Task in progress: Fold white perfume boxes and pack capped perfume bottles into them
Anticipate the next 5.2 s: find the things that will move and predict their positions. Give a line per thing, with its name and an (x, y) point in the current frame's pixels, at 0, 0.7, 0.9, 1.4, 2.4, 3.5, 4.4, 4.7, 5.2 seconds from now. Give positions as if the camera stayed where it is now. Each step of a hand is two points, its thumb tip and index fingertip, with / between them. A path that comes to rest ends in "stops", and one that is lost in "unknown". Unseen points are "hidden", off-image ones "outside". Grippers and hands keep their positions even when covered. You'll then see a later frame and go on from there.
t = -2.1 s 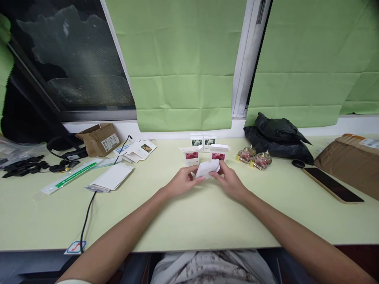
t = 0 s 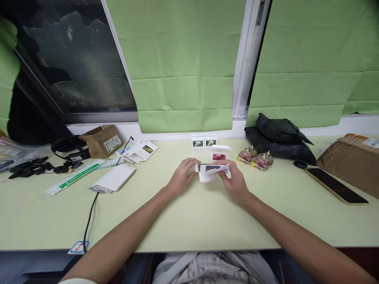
white folded cardboard insert: (214, 169) (214, 169) (216, 167) (216, 165) (211, 169) (208, 171) (208, 173) (207, 172) (206, 169)
right hand: (218, 170)/(218, 164) (219, 170)/(217, 165) (219, 168)/(218, 163) (220, 166)/(219, 161) (217, 170)/(214, 167) (218, 174)/(212, 174) (215, 175)/(210, 175) (215, 176)/(210, 175) (210, 182)/(208, 174)

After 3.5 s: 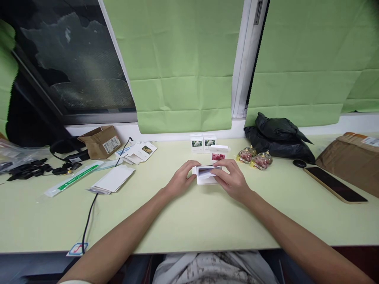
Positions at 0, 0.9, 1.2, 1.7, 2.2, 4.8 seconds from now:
white perfume box with red flower picture: (206, 178) (208, 181) (208, 180) (205, 177) (203, 173) (193, 160)
left hand: (196, 174)/(201, 166) (198, 177)/(204, 171) (197, 175)/(203, 169) (194, 174)/(200, 166) (194, 172)/(197, 163) (192, 167)/(188, 160)
right hand: (217, 174)/(211, 174) (215, 175)/(209, 175) (214, 176)/(209, 175) (209, 182)/(207, 174) (211, 178)/(211, 163) (243, 155)/(247, 148)

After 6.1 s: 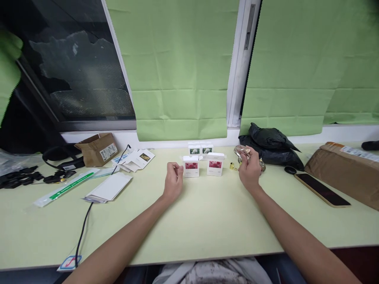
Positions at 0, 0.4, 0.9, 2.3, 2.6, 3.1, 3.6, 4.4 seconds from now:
round pink glass perfume bottle: (242, 153) (203, 179) (201, 182) stops
left hand: (182, 167)/(180, 167) (202, 185)/(202, 178) (204, 186)/(201, 183) (202, 185)/(200, 182) (201, 186)/(200, 181) (202, 186)/(200, 181) (204, 188)/(200, 182) (202, 188)/(197, 186)
right hand: (243, 156)/(245, 148) (209, 182)/(203, 174) (207, 184)/(202, 178) (237, 170)/(237, 162) (238, 171)/(236, 164) (234, 172)/(233, 169) (227, 170)/(231, 171) (221, 174)/(227, 181)

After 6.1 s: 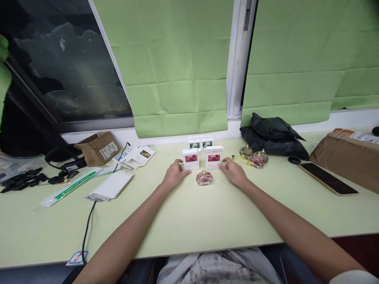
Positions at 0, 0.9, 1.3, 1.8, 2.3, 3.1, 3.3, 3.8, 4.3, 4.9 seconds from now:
left hand: (189, 172)/(183, 165) (206, 188)/(200, 179) (207, 188)/(198, 182) (205, 185)/(198, 182) (205, 186)/(200, 181) (206, 187)/(197, 182) (206, 187)/(198, 182) (206, 187)/(199, 182) (207, 189)/(199, 183) (207, 186)/(199, 183)
right hand: (221, 165)/(222, 164) (215, 170)/(214, 170) (215, 169)/(212, 170) (215, 168)/(210, 170) (214, 169)/(209, 170) (214, 167)/(211, 165) (213, 168)/(210, 167) stops

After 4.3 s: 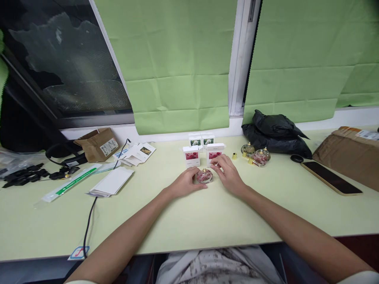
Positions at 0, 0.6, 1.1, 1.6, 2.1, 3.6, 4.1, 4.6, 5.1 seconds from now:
left hand: (208, 187)/(200, 180) (208, 184)/(200, 180) (206, 179)/(201, 179) (203, 175)/(196, 177) (203, 176)/(197, 178) stops
right hand: (214, 166)/(210, 165) (214, 166)/(212, 167) (211, 167)/(214, 168) (214, 165)/(215, 166) (213, 166)/(214, 167) (212, 168)/(217, 170) (212, 168)/(217, 170) (212, 169)/(217, 169) (211, 168)/(213, 163)

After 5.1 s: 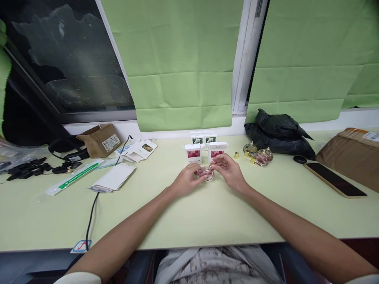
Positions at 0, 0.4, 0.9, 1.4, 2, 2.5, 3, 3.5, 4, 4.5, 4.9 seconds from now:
gold perfume cap: (237, 155) (237, 155) (237, 155) (237, 155) (237, 155) (237, 155) (236, 156) (236, 156) (232, 159) (235, 150) (211, 164)
right hand: (213, 166)/(215, 161) (211, 167)/(212, 167) (213, 166)/(209, 164) (211, 168)/(209, 161) (210, 169)/(210, 162) (210, 168)/(209, 168) (224, 158)/(223, 158) (235, 160)/(234, 149) (231, 162)/(231, 153) (232, 152)/(235, 147) (213, 167)/(211, 161)

